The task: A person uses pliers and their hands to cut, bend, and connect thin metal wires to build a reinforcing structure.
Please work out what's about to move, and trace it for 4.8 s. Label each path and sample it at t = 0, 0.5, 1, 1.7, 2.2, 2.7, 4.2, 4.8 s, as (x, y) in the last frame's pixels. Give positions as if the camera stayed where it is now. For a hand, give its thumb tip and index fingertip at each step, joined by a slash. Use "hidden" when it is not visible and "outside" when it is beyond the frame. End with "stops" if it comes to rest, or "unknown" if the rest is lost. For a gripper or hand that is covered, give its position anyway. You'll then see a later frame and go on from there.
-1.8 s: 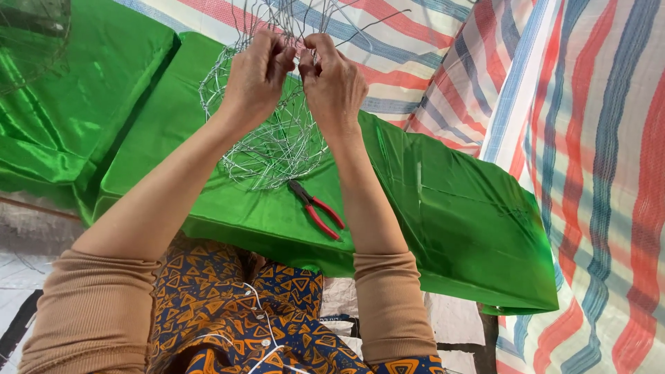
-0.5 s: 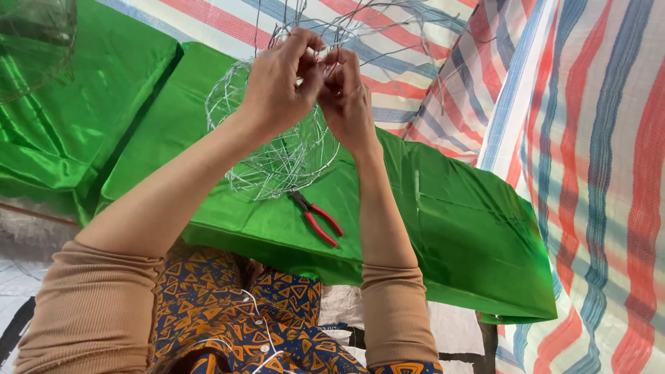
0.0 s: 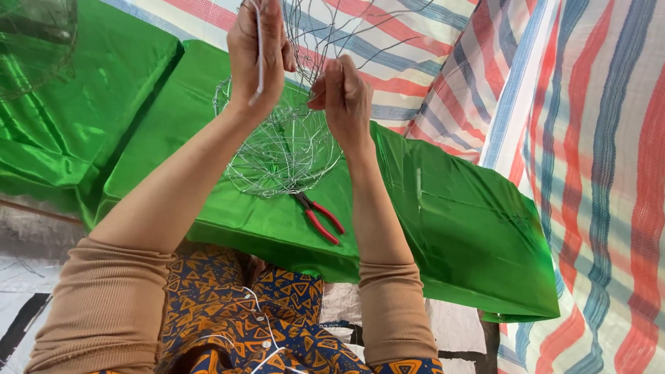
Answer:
vase-shaped silver wire frame: (285, 112) (280, 113) (286, 107) (278, 102) (287, 89) (294, 78) (307, 88) (308, 91)
left hand: (275, 7)/(283, 24) (319, 70)/(309, 25) (313, 113)/(307, 79) (265, 94)/(263, 68) (262, 125)/(255, 100) (275, 148)/(261, 116) (246, 179)/(231, 148) (231, 193)/(234, 169)
right hand: (330, 63)/(326, 83) (322, 88)/(317, 71) (314, 84)/(310, 61) (333, 123)/(339, 106) (307, 140)/(313, 122) (309, 143)/(319, 124) (313, 158)/(319, 137) (308, 169)/(311, 148)

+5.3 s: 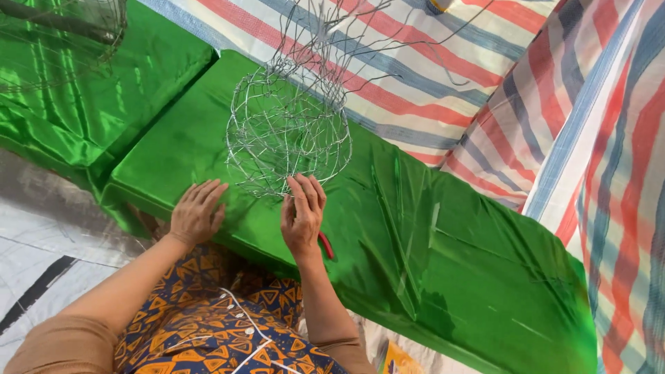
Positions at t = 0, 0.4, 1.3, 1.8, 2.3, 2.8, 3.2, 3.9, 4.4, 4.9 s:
vase-shaped silver wire frame: (292, 116) (282, 115) (269, 116) (261, 115) (255, 113) (251, 111) (247, 115) (252, 121) (244, 122) (244, 122)
left hand: (223, 204)/(228, 181) (217, 154)/(210, 129) (257, 99)/(259, 97) (257, 108)/(256, 108) (261, 119)/(260, 120) (256, 116)/(254, 116) (257, 119)/(254, 123) (268, 116)/(280, 105) (278, 115)/(278, 108) (271, 106)/(269, 114)
right hand: (289, 195)/(288, 178) (284, 189)/(283, 175) (279, 180)/(278, 173) (290, 157)/(286, 145) (287, 109)/(287, 106) (307, 103)/(297, 105) (310, 96)/(303, 101) (287, 102)/(289, 111) (285, 90)/(291, 88) (304, 97)/(300, 91)

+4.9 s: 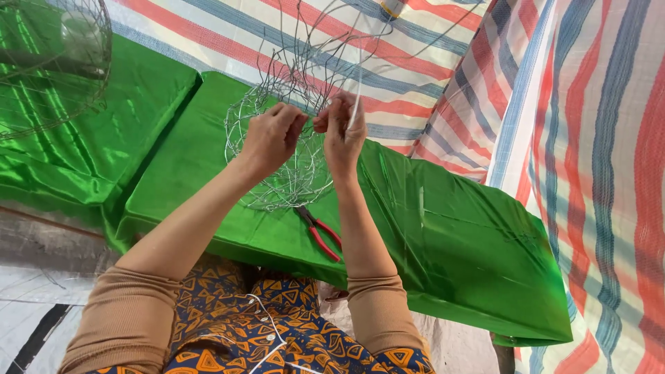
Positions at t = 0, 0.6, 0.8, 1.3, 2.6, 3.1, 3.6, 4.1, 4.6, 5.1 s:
vase-shaped silver wire frame: (284, 131) (276, 133) (272, 134) (281, 134) (296, 140) (288, 139) (287, 139) (281, 138) stops
left hand: (304, 114)/(302, 122) (280, 123)/(301, 115) (284, 129)/(290, 124) (281, 132)/(293, 122) (279, 127)/(280, 131) (290, 127)/(287, 139) (290, 127)/(285, 140) (284, 129)/(295, 126) (279, 121)/(287, 119) (276, 129)/(289, 126)
right hand: (338, 102)/(331, 98) (320, 102)/(324, 99) (317, 105)/(323, 99) (313, 107)/(324, 99) (289, 123)/(288, 108) (282, 112)/(294, 114) (284, 108)/(295, 115) (291, 115)/(295, 121) (282, 121)/(285, 120) (299, 111)/(301, 118)

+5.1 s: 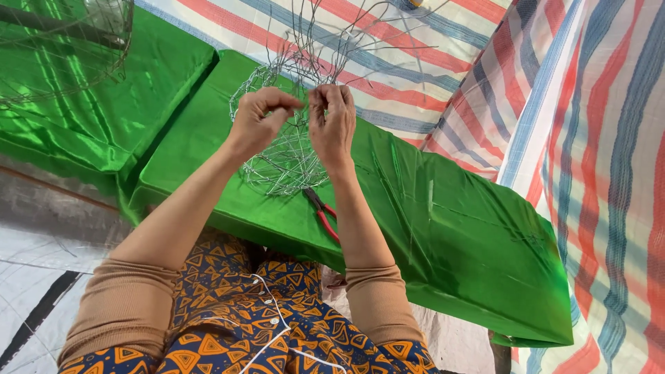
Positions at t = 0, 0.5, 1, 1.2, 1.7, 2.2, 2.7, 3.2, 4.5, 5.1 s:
vase-shaped silver wire frame: (288, 116) (286, 119) (293, 118) (296, 118) (300, 118) (298, 117) (301, 118) (300, 119) (282, 114) (293, 119)
left hand: (288, 108)/(302, 105) (292, 96)/(287, 96) (278, 78)/(271, 79) (282, 84)/(279, 84) (299, 83)/(303, 81) (293, 91)/(295, 86) (283, 81)/(286, 73) (291, 89)/(293, 86) (277, 79)/(278, 81) (296, 101)/(282, 105)
right hand: (313, 90)/(314, 98) (304, 89)/(308, 96) (294, 103)/(308, 109) (292, 105)/(307, 107) (292, 117)/(302, 105) (297, 121)/(303, 113) (298, 118)/(303, 112) (297, 103)/(302, 95) (298, 80)/(308, 85) (296, 80)/(293, 90)

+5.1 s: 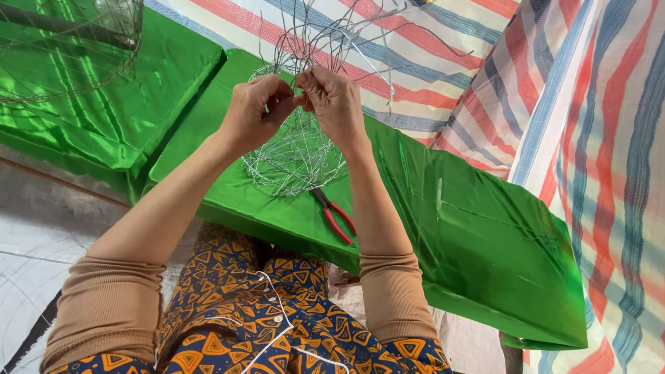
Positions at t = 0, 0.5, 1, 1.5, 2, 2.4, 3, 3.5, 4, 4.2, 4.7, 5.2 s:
vase-shaped silver wire frame: (296, 118) (290, 113) (301, 110) (308, 107) (304, 107) (305, 105) (306, 109) (307, 118) (302, 126) (300, 125) (309, 117) (313, 116)
left hand: (299, 101)/(285, 104) (290, 93)/(283, 71) (269, 74)/(273, 53) (287, 97)/(275, 74) (284, 114)/(291, 98) (288, 115)/(295, 100) (289, 117)/(294, 101) (270, 133)/(275, 109) (250, 197)/(241, 175) (251, 195)/(243, 174) (248, 190)/(240, 171) (289, 83)/(291, 64)
right hand: (299, 79)/(296, 89) (316, 115)/(334, 97) (315, 130)/(317, 127) (316, 133)/(320, 129) (312, 131)/(318, 127) (310, 130)/(317, 126) (311, 132)/(317, 127) (323, 132)/(323, 131) (329, 134)/(330, 132) (330, 134)/(331, 130) (343, 136)/(343, 134) (348, 145)/(347, 143)

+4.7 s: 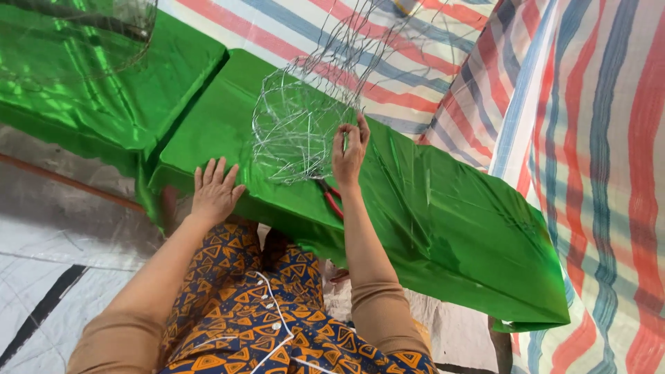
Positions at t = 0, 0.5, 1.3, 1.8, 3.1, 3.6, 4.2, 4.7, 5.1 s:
vase-shaped silver wire frame: (306, 112) (310, 110) (312, 86) (299, 80) (300, 85) (299, 83) (308, 82) stops
left hand: (244, 187)/(236, 168) (289, 76)/(292, 58) (320, 50)/(318, 48) (319, 56)/(318, 55) (338, 62)/(333, 76) (343, 73)/(339, 91) (342, 85)/(344, 98) (344, 92)/(351, 90) (348, 80)/(352, 57)
right hand: (338, 131)/(338, 129) (344, 138)/(342, 136) (349, 98)/(347, 99) (347, 84)/(345, 77) (330, 60)/(333, 54) (331, 61)/(334, 52) (349, 61)/(345, 39) (350, 60)/(349, 47) (353, 60)/(359, 30)

